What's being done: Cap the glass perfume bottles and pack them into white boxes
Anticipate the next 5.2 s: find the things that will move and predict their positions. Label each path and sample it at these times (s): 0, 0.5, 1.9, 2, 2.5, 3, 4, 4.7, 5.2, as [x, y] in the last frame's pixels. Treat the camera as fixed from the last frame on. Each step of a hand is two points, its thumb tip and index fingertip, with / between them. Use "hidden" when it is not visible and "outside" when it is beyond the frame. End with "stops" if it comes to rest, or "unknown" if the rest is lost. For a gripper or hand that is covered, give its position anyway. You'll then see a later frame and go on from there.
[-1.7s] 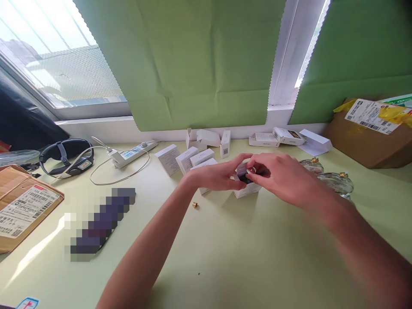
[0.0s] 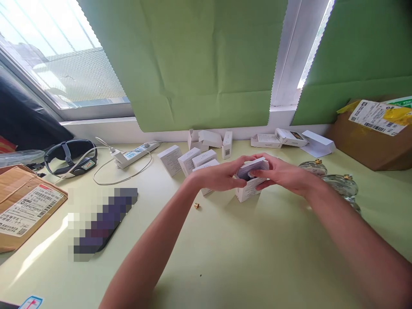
left hand: [245, 184]/[259, 162] [246, 166]/[252, 159] [252, 168]/[256, 165] [252, 166]/[255, 165] [250, 175]/[253, 174] [250, 175]/[249, 176] [250, 172]/[250, 171] [251, 173]/[256, 171] [250, 178]/[258, 173]
right hand: [250, 171]/[246, 161] [268, 161]/[255, 155] [261, 165]/[250, 165] [261, 165]/[250, 165] [263, 168]/[250, 165] [261, 169]/[250, 163] [260, 170]/[249, 168] [265, 173]/[250, 165] [263, 171]/[247, 164]

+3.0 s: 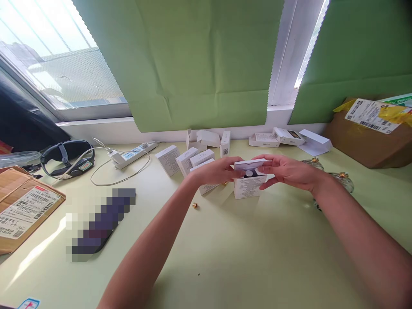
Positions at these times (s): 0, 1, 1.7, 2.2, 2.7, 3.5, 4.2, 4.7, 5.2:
left hand: [248, 174]/[247, 175] [248, 171]/[248, 170] [249, 172]/[253, 170] [248, 178]/[255, 172] [247, 179]/[255, 172] [251, 174]/[254, 171] [251, 176]/[251, 169] [252, 172]/[250, 166] [251, 173]/[251, 172]

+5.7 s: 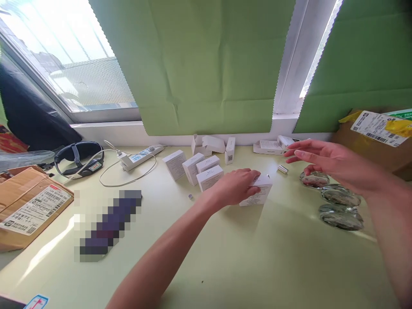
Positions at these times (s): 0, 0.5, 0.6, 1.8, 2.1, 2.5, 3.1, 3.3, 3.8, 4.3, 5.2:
white perfume box with printed text: [256, 191] [232, 161] [205, 144] [183, 154] [181, 160] [179, 161] [175, 160] [174, 160] [171, 159] stops
white perfume box with flower picture: [286, 142] [286, 142] [286, 142] [286, 142] [286, 142] [286, 142] [286, 142] [286, 142] [286, 142] [286, 142] [295, 146]
left hand: [261, 190]/[261, 178] [235, 154]/[235, 141] [209, 137]/[207, 123] [188, 149]/[187, 142] [186, 155]/[185, 149] [184, 159]/[185, 154] [183, 153]/[184, 150] [191, 143]/[193, 141] [214, 146]/[216, 147] [243, 132]/[245, 134] [281, 140]/[278, 138]

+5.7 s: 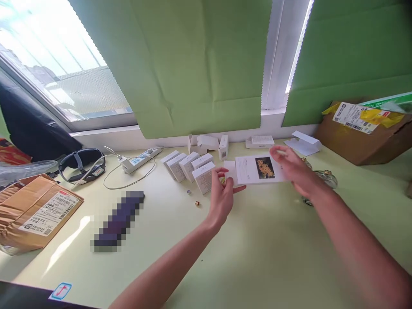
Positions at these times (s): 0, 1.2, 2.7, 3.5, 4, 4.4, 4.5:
white perfume box with flower picture: [259, 169] [252, 192] stops
left hand: [233, 176]/[229, 172] [233, 192]/[230, 181] [232, 191]/[231, 182] [233, 193]/[231, 179] [235, 193]/[232, 178] [233, 193]/[230, 178] [234, 195]/[229, 177]
right hand: [272, 150]/[272, 149] [261, 188]/[264, 172] [262, 188]/[264, 171] [263, 187]/[264, 173] stops

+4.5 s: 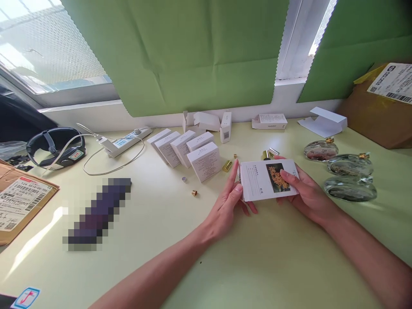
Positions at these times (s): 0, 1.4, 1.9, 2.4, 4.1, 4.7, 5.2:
white perfume box with flower picture: [269, 180] [268, 178] [269, 179] [269, 179] [266, 173] [268, 162] [268, 162]
oval glass perfume bottle with silver neck: [350, 189] [350, 189] [350, 189] [350, 189] hidden [266, 199] [272, 194]
left hand: [241, 184]/[233, 162] [245, 188]/[236, 163] [248, 192]/[237, 163] [250, 197]/[240, 164] [277, 190]/[278, 175] [204, 199]/[210, 189] [196, 203]/[201, 194]
right hand: [279, 172]/[276, 156] [279, 171]/[271, 161] [279, 171]/[270, 165] [280, 172]/[272, 161] unknown

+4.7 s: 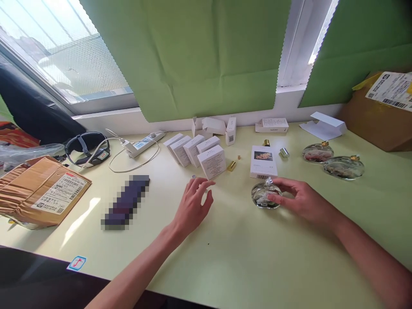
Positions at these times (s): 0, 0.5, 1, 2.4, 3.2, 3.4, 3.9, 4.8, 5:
small silver spray nozzle: [194, 177] [194, 177] hidden [194, 178] [194, 180] [226, 173] [283, 161] [275, 176] [275, 177]
left hand: [211, 193]/[217, 184] [204, 196]/[209, 189] [204, 195]/[211, 180] [194, 184]/[196, 174] [200, 181]/[199, 179] [225, 173]/[231, 174] [284, 159]/[286, 163] [273, 175]/[283, 178] [274, 176]/[284, 179]

